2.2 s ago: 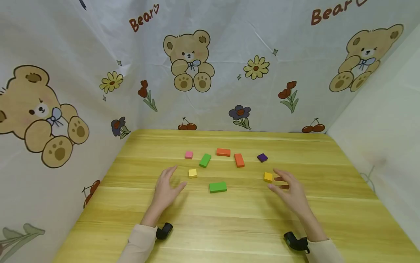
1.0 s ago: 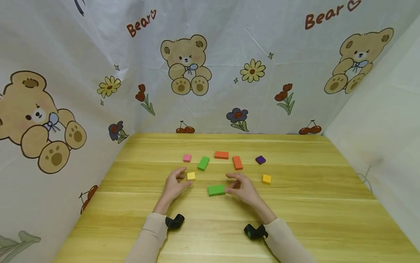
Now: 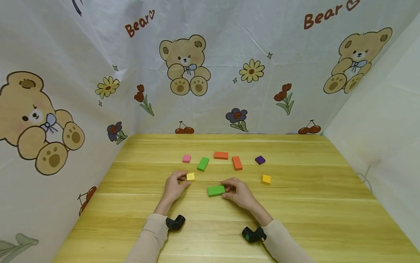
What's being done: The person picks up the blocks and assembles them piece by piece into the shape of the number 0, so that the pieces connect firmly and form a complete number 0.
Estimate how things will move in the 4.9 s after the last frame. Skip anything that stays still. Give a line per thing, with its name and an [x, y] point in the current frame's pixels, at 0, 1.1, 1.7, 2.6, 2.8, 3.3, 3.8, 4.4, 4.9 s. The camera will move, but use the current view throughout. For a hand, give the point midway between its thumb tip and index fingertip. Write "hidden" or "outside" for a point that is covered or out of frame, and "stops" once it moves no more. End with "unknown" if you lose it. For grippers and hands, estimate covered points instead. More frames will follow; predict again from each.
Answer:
green rectangular block: [216, 191] [219, 191] [223, 205] [223, 213] stops
light yellow square block: [190, 176] [195, 181] [199, 197] [202, 205] [204, 206] [204, 207] stops
left hand: [192, 178] [196, 183] [200, 200] [203, 209] [204, 209] [205, 209] [208, 210] stops
right hand: [224, 190] [228, 192] [231, 207] [231, 217] stops

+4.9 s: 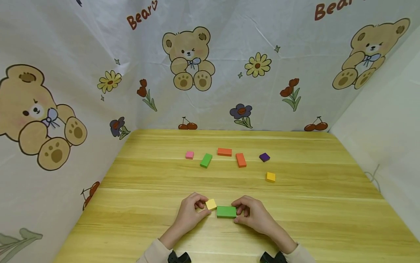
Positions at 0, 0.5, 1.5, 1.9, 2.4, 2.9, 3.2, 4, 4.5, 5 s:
golden yellow square block: [270, 177] [270, 177] [270, 177] [270, 176] [270, 177] [267, 182] [256, 192] [241, 206] stops
right hand: [235, 215] [251, 196] [277, 175] [276, 178] [277, 178] [272, 183] [261, 194] [247, 209] stops

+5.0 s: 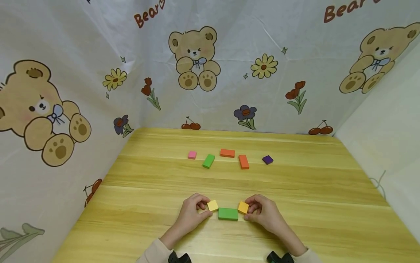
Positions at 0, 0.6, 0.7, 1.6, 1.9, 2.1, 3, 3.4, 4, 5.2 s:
orange rectangular block: [244, 162] [244, 162] [244, 162] [244, 162] [244, 162] [244, 162] [243, 163] [243, 164] [248, 175] [244, 191]
right hand: [248, 212] [250, 211] [251, 211] [251, 159] [248, 160] [249, 161] [248, 163] [248, 164] [253, 175] [249, 192]

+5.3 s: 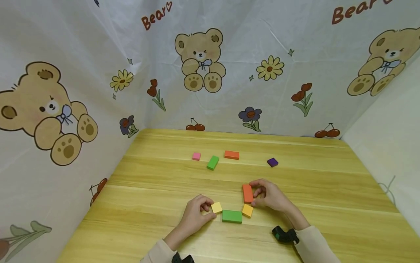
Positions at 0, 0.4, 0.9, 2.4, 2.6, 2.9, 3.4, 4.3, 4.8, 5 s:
left hand: [218, 211] [218, 211] [218, 212] [218, 212] [218, 212] [218, 212] [218, 209] [213, 166] stops
right hand: [254, 195] [254, 192] [254, 194] [251, 201] stops

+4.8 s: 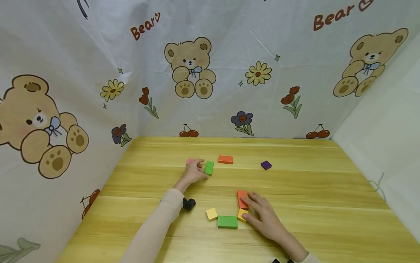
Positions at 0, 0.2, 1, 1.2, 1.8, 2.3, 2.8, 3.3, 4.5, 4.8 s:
green rectangular block: [209, 168] [210, 168] [210, 171] [209, 176] [209, 191] [210, 196] stops
left hand: [209, 169] [210, 169] [210, 172] [210, 177] [210, 192] [211, 198] [211, 200] [211, 200] [214, 201] [215, 204]

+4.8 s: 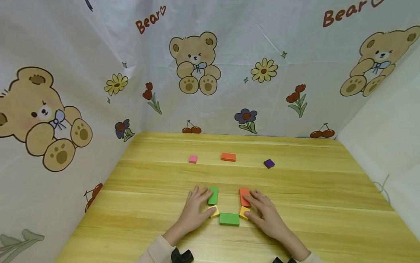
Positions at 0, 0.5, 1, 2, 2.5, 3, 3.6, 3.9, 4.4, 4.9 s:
purple square block: [269, 164] [269, 164] [269, 164] [269, 164] [269, 164] [267, 164] [267, 164] [262, 167] [248, 175] [243, 182]

